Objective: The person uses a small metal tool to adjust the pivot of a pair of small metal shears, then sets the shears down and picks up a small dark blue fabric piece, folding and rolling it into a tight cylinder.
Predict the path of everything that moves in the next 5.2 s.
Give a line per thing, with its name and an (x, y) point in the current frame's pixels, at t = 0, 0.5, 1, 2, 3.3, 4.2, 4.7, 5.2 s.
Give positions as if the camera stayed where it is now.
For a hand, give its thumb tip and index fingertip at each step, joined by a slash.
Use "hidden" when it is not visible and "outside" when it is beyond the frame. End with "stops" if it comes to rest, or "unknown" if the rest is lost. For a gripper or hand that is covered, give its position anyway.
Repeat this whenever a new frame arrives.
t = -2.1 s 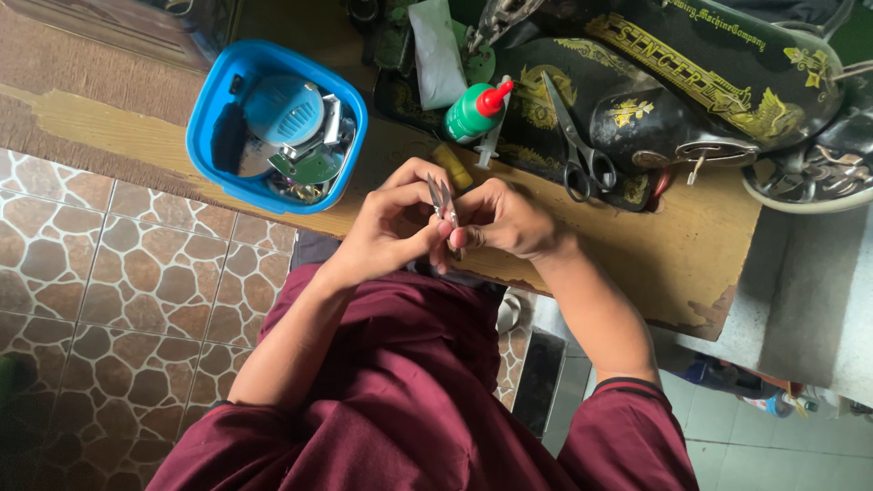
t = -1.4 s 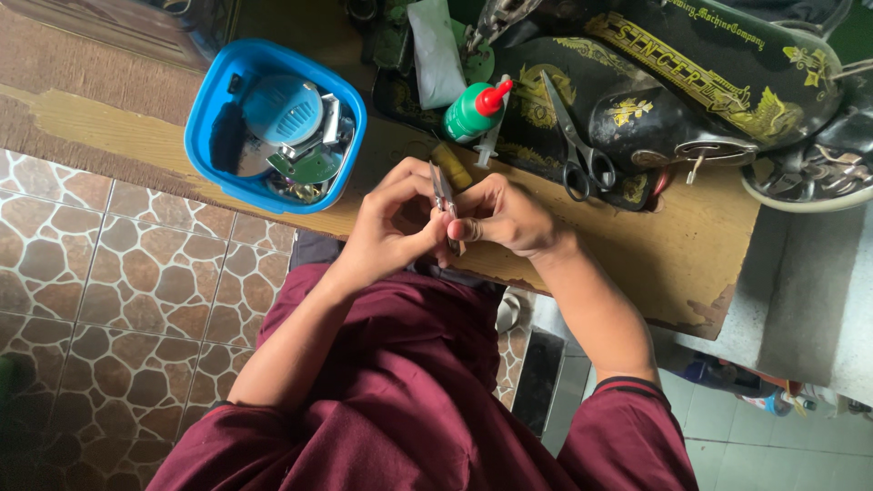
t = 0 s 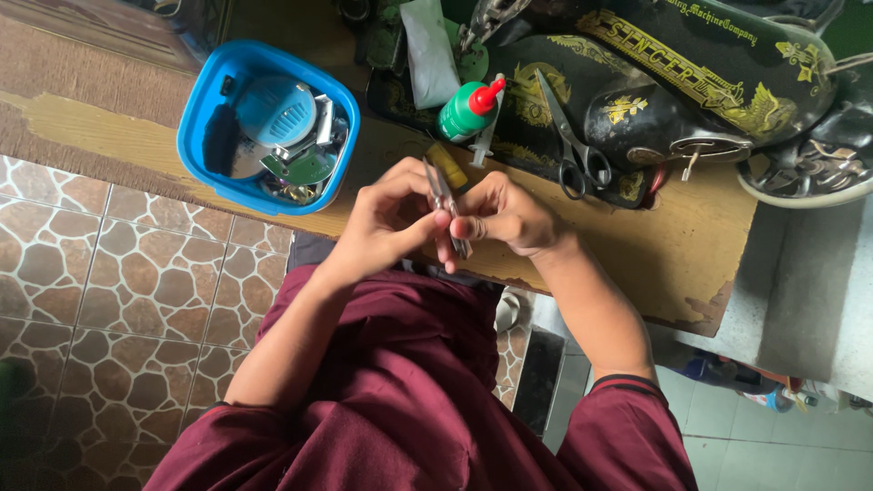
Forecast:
small metal thread snips: (445, 207) (441, 221) (442, 223) (455, 208) (415, 180) (445, 197) (457, 196) (434, 202)
left hand: (445, 214)/(442, 206) (437, 232)/(445, 228) (440, 234)/(447, 229) (428, 216)/(448, 185) (410, 184)/(429, 162) (430, 203)/(418, 200) (421, 212)/(426, 184) (425, 192)/(432, 189)
right hand: (459, 229)/(446, 241) (451, 247)/(444, 257) (452, 250)/(441, 259) (468, 233)/(448, 239) (442, 192)/(451, 195) (433, 221)/(430, 182) (486, 215)/(465, 182) (459, 236)/(435, 226)

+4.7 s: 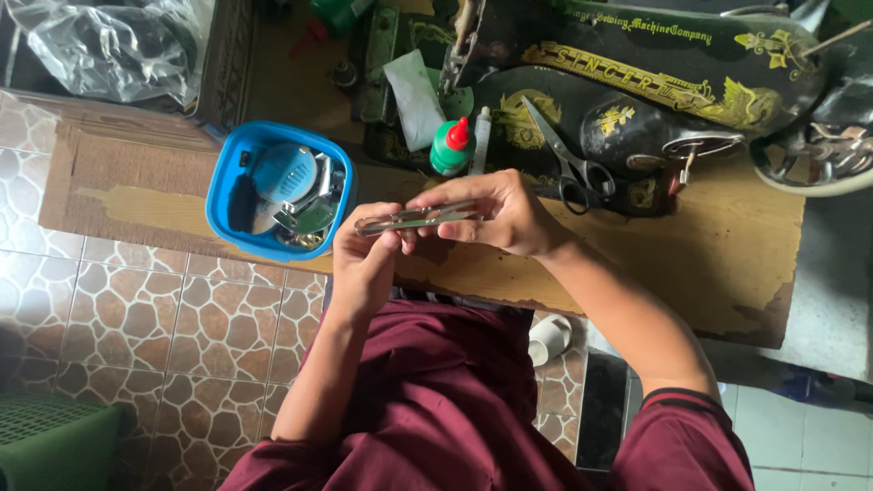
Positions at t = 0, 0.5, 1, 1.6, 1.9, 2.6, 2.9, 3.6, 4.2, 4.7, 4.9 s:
small metal thread snips: (420, 218) (406, 226) (388, 213) (387, 230) (389, 234) (383, 230) (384, 231) (387, 235) (385, 243) stops
left hand: (394, 236)/(395, 210) (398, 218)/(405, 213) (381, 217)/(398, 193) (373, 214)/(387, 206) (379, 218)/(396, 207) (365, 219)/(396, 204) (375, 225)/(401, 208) (378, 240)/(406, 234) (377, 247)/(402, 248) stops
right hand: (444, 233)/(421, 205) (429, 255)/(410, 248) (419, 222)/(402, 247) (414, 263)/(395, 284) (413, 271)/(400, 291) (408, 273)/(402, 292) (410, 276)/(407, 293) (418, 279)/(416, 289) (415, 285)/(427, 300) stops

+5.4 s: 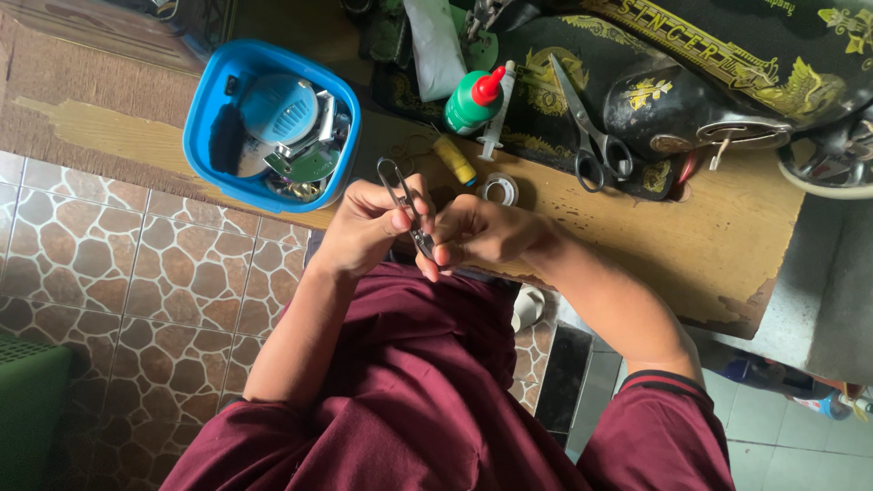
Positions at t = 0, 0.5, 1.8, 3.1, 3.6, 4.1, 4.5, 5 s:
small metal thread snips: (406, 211) (404, 216) (416, 198) (414, 183) (405, 166) (425, 182) (432, 155) (426, 157)
left hand: (399, 215)/(424, 215) (393, 225)/(414, 222) (425, 221)/(426, 187) (417, 195)/(419, 167) (419, 180)/(419, 180) (401, 215)/(391, 168) (409, 222)/(412, 210) (393, 244)/(391, 227)
right hand: (442, 261)/(453, 272) (451, 263)/(447, 279) (428, 221)/(417, 173) (433, 200)/(438, 170) (421, 185)/(421, 157) (416, 210)/(430, 174) (429, 196)/(449, 167) (421, 186)/(442, 175)

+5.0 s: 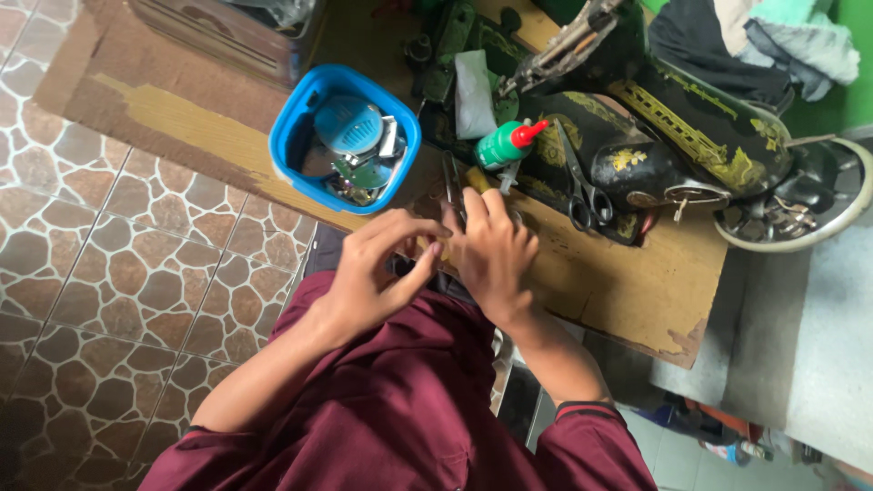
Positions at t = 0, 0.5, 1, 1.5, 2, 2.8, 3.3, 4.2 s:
small metal thread snips: (453, 187) (454, 197) (456, 207) (458, 218) stops
dark blue thread spool: (300, 140) (302, 150) (304, 159) (306, 169) (333, 172) (523, 239) (493, 248) (479, 251)
left hand: (435, 248)/(440, 231) (285, 176)/(271, 171) (287, 194)/(270, 171) (284, 197)/(269, 171) (274, 207)/(257, 195) (489, 276)/(495, 265) (476, 276)/(484, 262) (470, 274)/(467, 257)
right hand: (446, 209)/(466, 203) (395, 192)/(396, 177) (307, 176)/(309, 129) (335, 173)/(328, 151) (359, 172)/(358, 156) (524, 266)/(535, 268) (495, 275)/(500, 285) (490, 269)/(496, 242)

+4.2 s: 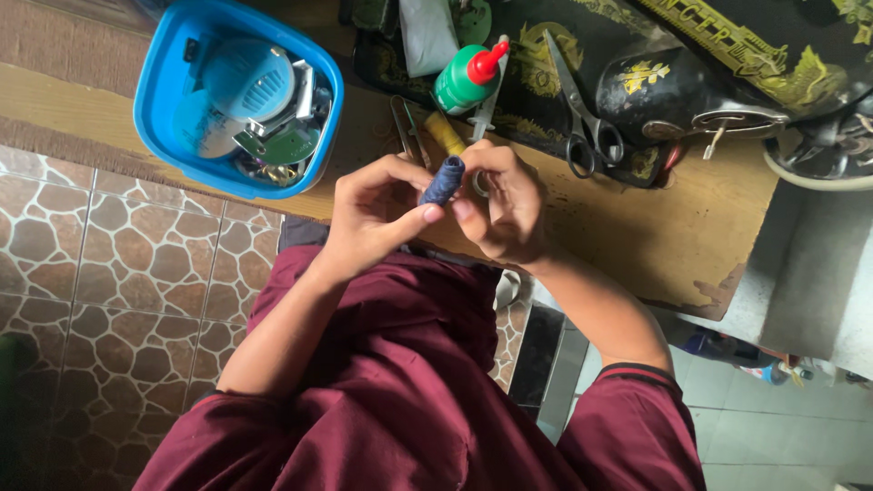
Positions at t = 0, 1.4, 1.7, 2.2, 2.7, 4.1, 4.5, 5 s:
dark blue thread spool: (443, 183) (462, 187) (460, 187) (459, 189) (460, 190) (463, 195) stops
left hand: (437, 210)/(433, 190) (452, 211)/(449, 193) (449, 211)/(449, 192) (450, 216)/(443, 197) (449, 218)/(443, 198) (449, 221)/(443, 206) stops
right hand: (456, 203)/(461, 170) (483, 189)/(474, 195) (482, 192)/(474, 195) (477, 192)/(472, 194) (474, 190)/(472, 195) (477, 205)/(480, 204) (481, 214)/(487, 210) (479, 218)/(487, 210)

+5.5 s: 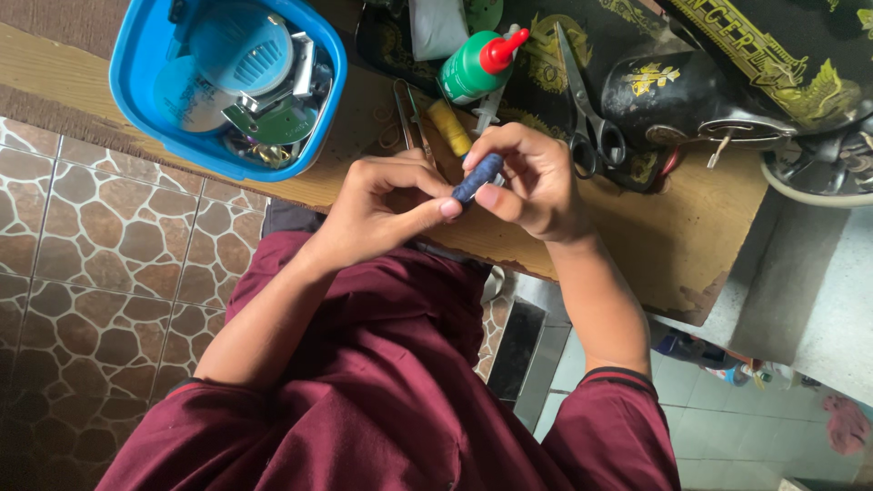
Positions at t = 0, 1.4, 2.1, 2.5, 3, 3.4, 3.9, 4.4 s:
dark blue thread spool: (476, 180) (481, 178) (447, 173) (442, 156) (456, 167) (457, 168) (453, 169) (451, 178)
left hand: (453, 209)/(450, 203) (455, 215)/(461, 194) (442, 191)/(433, 165) (428, 169)/(434, 149) (439, 178)/(447, 161) stops
right hand: (482, 194)/(478, 164) (495, 193)/(486, 158) (449, 190)/(473, 158) (435, 214)/(455, 167) (474, 170)/(489, 153) (476, 172)/(492, 158) (482, 181)/(478, 166) (483, 204)/(469, 184)

